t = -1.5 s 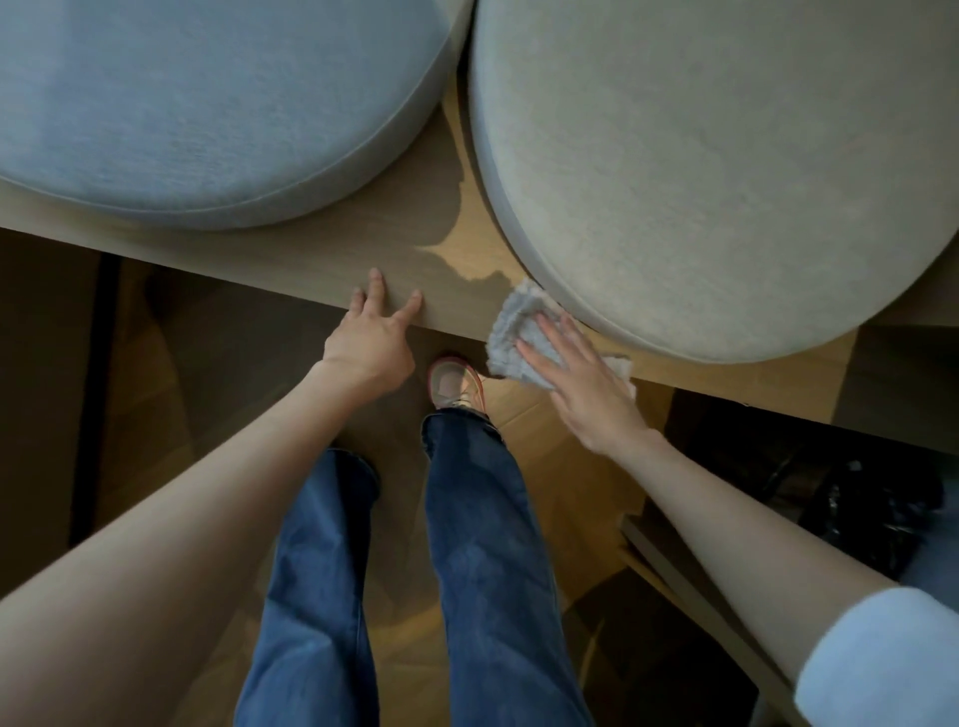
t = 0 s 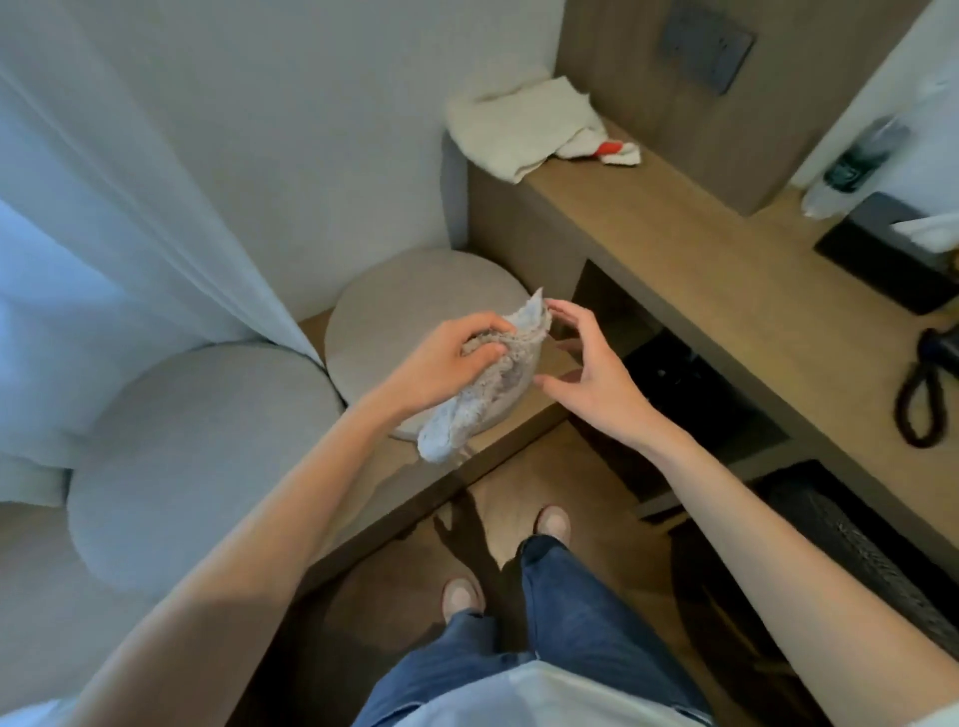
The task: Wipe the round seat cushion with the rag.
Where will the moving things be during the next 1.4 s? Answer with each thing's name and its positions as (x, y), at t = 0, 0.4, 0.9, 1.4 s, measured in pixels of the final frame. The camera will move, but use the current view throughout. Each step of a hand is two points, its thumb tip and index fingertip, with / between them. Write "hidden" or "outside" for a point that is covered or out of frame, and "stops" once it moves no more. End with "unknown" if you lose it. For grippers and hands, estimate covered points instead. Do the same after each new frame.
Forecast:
gray textured rag: (487, 382) (739, 380) (844, 375) (810, 284)
left hand: (503, 343)/(517, 337) (761, 308)/(775, 298) (824, 309)/(850, 292) (826, 208)/(832, 209)
right hand: (527, 374)/(538, 314) (784, 351)/(824, 318) (877, 346)/(904, 333) (869, 248)/(878, 245)

